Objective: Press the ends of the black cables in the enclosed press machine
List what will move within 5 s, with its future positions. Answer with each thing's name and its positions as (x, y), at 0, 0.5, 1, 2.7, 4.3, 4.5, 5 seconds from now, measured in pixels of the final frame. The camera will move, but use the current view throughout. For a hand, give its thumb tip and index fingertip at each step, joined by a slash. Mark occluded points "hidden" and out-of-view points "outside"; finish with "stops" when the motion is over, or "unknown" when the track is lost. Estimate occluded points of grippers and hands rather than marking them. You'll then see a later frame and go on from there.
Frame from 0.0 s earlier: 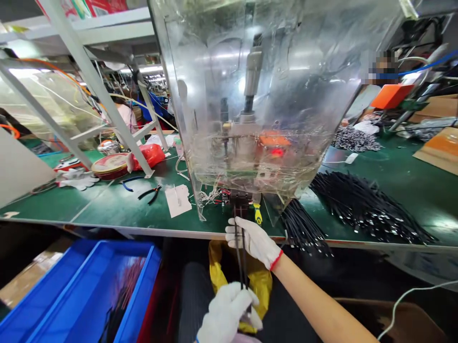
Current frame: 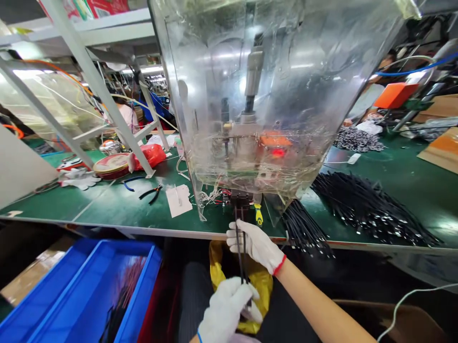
black cable bunch: (242, 253) (239, 238) (239, 236) (236, 232) (225, 277) hidden hidden
pair of black cables: hidden hidden hidden (342, 218) (245, 245) (241, 251) (240, 242)
left hand: (248, 282)/(253, 290) (238, 257)/(242, 257) (226, 259)/(233, 262) (246, 252)/(240, 249) (227, 307)/(225, 317) (232, 274)/(239, 279) (234, 269)/(239, 274)
right hand: (235, 222)/(231, 228) (234, 213)/(233, 225) (233, 213)/(233, 223) (353, 200)/(341, 191) (243, 247)/(242, 246) (237, 226)/(238, 224) (234, 215)/(234, 228)

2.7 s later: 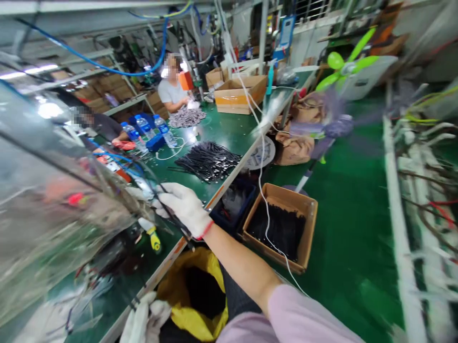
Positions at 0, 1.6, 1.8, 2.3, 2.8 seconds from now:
black cable bunch: (129, 295) outside hidden hidden hidden
pair of black cables: (168, 210) (147, 293) (150, 302) (142, 296) (141, 294)
left hand: (148, 303)/(152, 296) outside (150, 341)/(166, 328) (144, 339)/(152, 335) outside
right hand: (161, 193)/(156, 189) (133, 312)/(146, 297) (117, 296)/(126, 284) (116, 280)/(121, 297) (117, 276)/(116, 295)

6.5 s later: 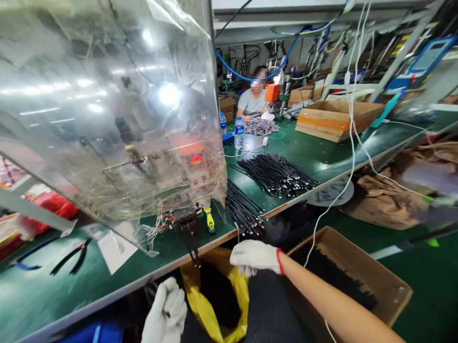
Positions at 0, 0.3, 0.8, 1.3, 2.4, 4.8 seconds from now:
black cable bunch: hidden hidden (181, 269) hidden (173, 320) outside
pair of black cables: hidden hidden (250, 187) (214, 271) (199, 252) (194, 246)
left hand: (173, 274)/(176, 275) (193, 249)/(193, 243) (198, 262)/(205, 261) unknown
right hand: (233, 258)/(234, 263) (241, 193)/(241, 196) (236, 174)/(235, 175) (199, 260)/(202, 255) (183, 231)/(185, 242) (207, 269)/(209, 283)

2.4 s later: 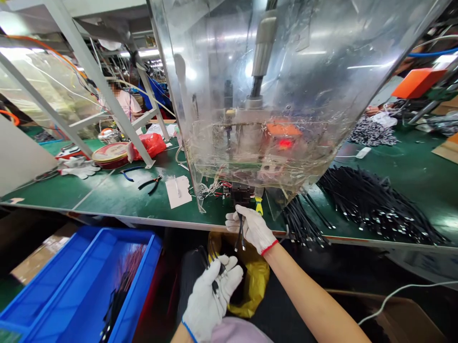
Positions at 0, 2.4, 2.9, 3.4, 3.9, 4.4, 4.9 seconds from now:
black cable bunch: (208, 267) (197, 289) (197, 301) (212, 261) (224, 226) (226, 234) (207, 277)
pair of black cables: (240, 232) (237, 224) (237, 224) (237, 224) (235, 218) (238, 223) (222, 275)
pair of black cables: hidden hidden hidden hidden hidden (347, 207) (244, 259)
left hand: (219, 262)/(222, 259) (213, 299)/(214, 305) (209, 316)/(207, 319) unknown
right hand: (236, 206)/(236, 216) (237, 248)/(234, 260) unknown

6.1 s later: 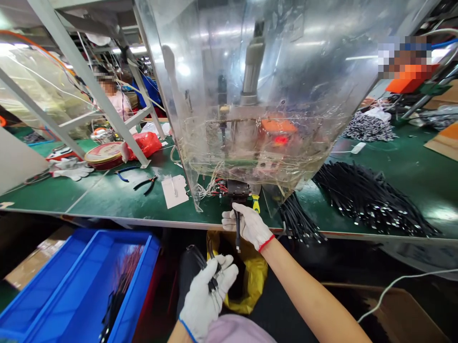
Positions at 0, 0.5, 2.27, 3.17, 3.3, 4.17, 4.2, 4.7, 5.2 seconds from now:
black cable bunch: (204, 267) (202, 280) (178, 287) (219, 227) (223, 229) (201, 280) (202, 280) (219, 275) (211, 272)
pair of black cables: (238, 230) (234, 226) (234, 226) (233, 218) (235, 220) (217, 271) (216, 271) hidden hidden
pair of black cables: hidden hidden hidden hidden hidden (242, 249) (242, 252) (239, 243) (235, 232)
left hand: (217, 260)/(220, 258) (220, 306)/(221, 316) (200, 306)/(199, 293) (244, 233)/(240, 233) (248, 240)/(244, 248) (222, 284)/(224, 295) (222, 284)/(224, 295) (226, 255)/(233, 253) (221, 258)/(225, 258)
right hand: (232, 203)/(231, 214) (234, 250)/(224, 258) (240, 246)/(243, 249) (292, 193)/(292, 193) (304, 181)/(299, 183) (243, 240)/(242, 238) (240, 240)/(239, 239) (233, 214)/(232, 227) (232, 205)/(231, 216)

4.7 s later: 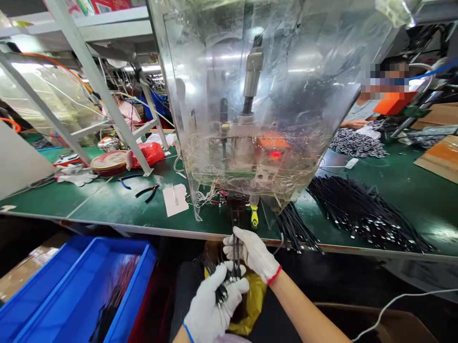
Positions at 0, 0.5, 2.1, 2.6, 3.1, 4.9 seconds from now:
black cable bunch: (217, 286) (208, 282) hidden hidden (198, 291) (190, 295)
pair of black cables: (237, 253) (233, 242) (229, 232) stops
left hand: (224, 265)/(231, 263) (219, 268)/(223, 268) unknown
right hand: (231, 224)/(230, 236) (230, 214)/(230, 225) unknown

